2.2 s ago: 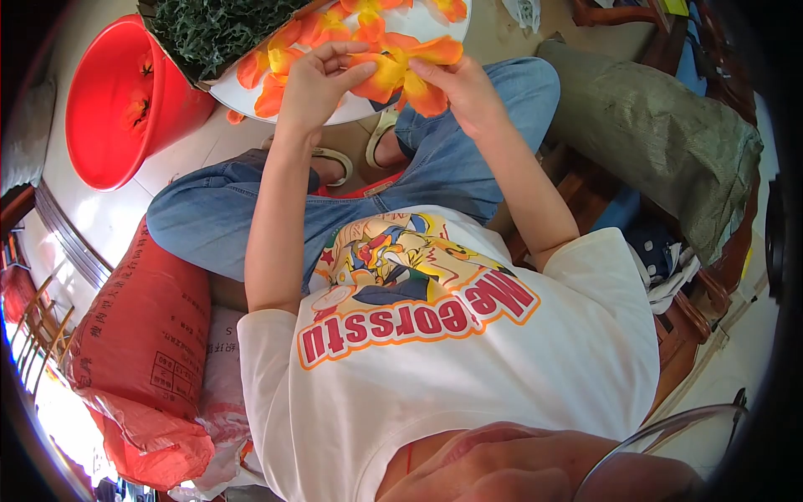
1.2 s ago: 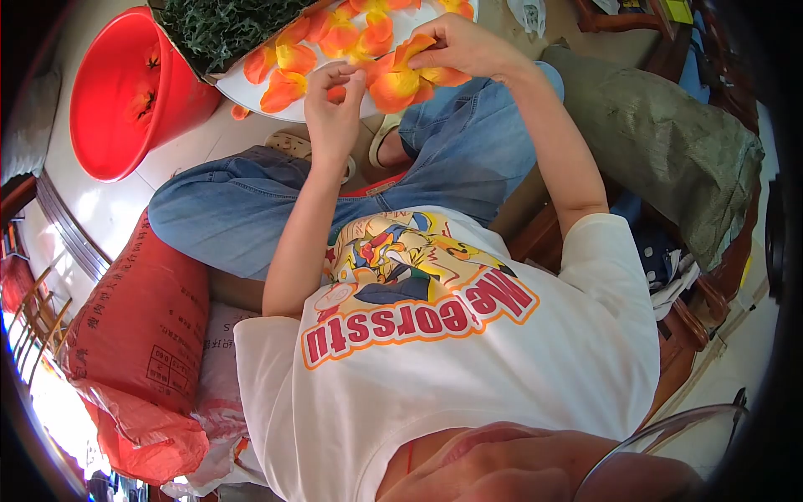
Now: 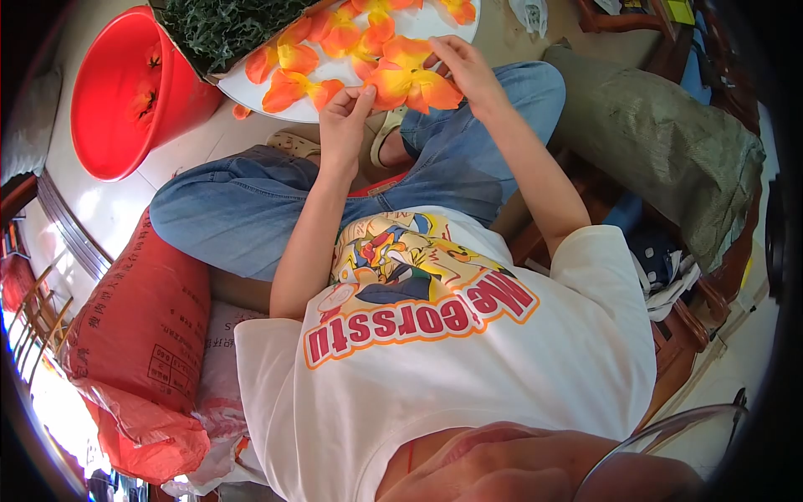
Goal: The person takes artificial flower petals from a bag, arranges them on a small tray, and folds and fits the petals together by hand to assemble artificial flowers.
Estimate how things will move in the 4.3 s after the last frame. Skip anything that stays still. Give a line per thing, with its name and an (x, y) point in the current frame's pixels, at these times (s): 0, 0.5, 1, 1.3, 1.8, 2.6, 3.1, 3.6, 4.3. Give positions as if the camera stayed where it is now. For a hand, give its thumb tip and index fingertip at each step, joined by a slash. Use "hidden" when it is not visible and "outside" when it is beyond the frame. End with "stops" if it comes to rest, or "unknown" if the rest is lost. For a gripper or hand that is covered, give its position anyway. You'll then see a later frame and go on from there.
layered orange-yellow fabric flower: (409, 75) (408, 69) (414, 72) (419, 65) (412, 66) (401, 66) (402, 60) (398, 60) (394, 70)
left hand: (370, 88)/(375, 93) (371, 91)/(373, 93) (370, 94)/(356, 88) (420, 78)/(415, 60) (418, 73)/(415, 63) (382, 79)/(378, 72) (401, 76)/(399, 78) (395, 80)/(390, 78) (361, 102)/(352, 90)
right hand: (430, 46)/(422, 51) (442, 69)/(436, 55) (457, 52)/(443, 46) (471, 30)/(463, 27) outside (424, 56)/(419, 57) (420, 64)/(416, 67) (419, 65)/(420, 63) (416, 68)/(421, 61)

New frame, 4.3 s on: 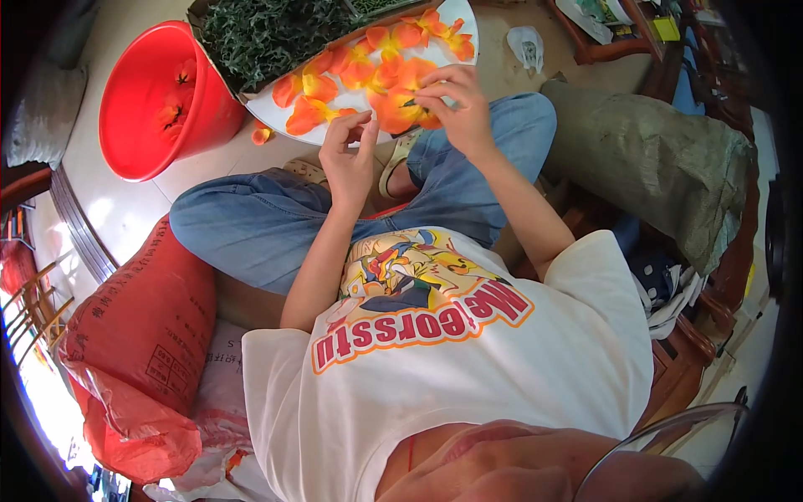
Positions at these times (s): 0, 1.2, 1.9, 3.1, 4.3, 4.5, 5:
layered orange-yellow fabric flower: (404, 98) (158, 115) (163, 104) hidden hidden hidden hidden
orange-yellow fabric petal piece: (261, 133) (261, 133) (261, 133) (253, 144) (308, 159) (304, 130) (308, 108)
left hand: (375, 125)/(368, 115) (184, 104)/(165, 104) (162, 112)/(148, 112) (255, 153)/(243, 144) (301, 151)/(291, 131) (292, 127)/(282, 107) (297, 112)/(288, 98)
right hand: (422, 97)/(426, 91) (363, 157)/(344, 166) (352, 207)/(355, 200) (347, 203)/(347, 198) (358, 147)/(349, 141) (409, 118)/(406, 107) (420, 64)/(420, 57)

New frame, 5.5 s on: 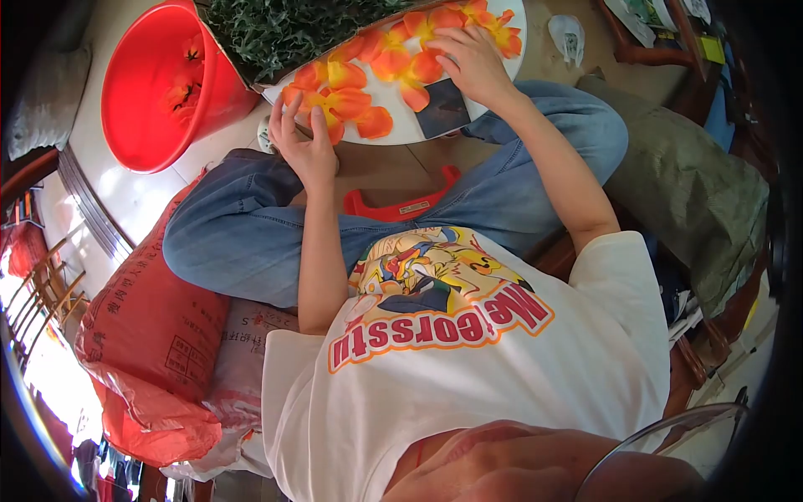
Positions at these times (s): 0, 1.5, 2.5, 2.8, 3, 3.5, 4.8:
orange-yellow fabric petal piece: (325, 105) (334, 101) (328, 106) (336, 103) stops
orange-yellow fabric petal piece: (408, 73) (408, 73) (408, 73) (406, 75) (406, 75) (413, 48) (418, 53)
left hand: (322, 110)/(298, 93) (344, 106)/(290, 93) (328, 118)/(302, 109) (335, 115)/(312, 103) (338, 114)/(315, 104) (338, 114)/(318, 101) (360, 117)/(315, 91)
right hand: (440, 58)/(432, 44) (497, 46)/(504, 25) (433, 63)/(425, 53) (435, 64)/(431, 49) (421, 75)/(415, 59) (427, 57)/(422, 56) (438, 25)/(431, 20)

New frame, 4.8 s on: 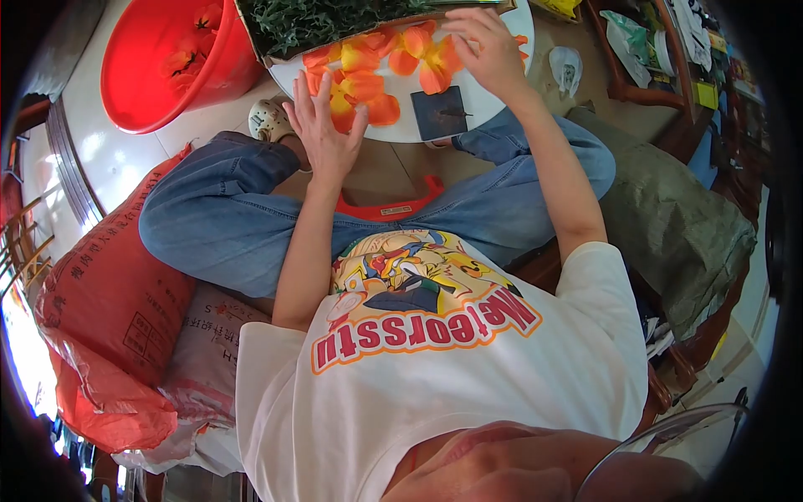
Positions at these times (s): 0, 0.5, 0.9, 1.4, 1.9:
right hand: (458, 32)/(453, 26) outside unknown

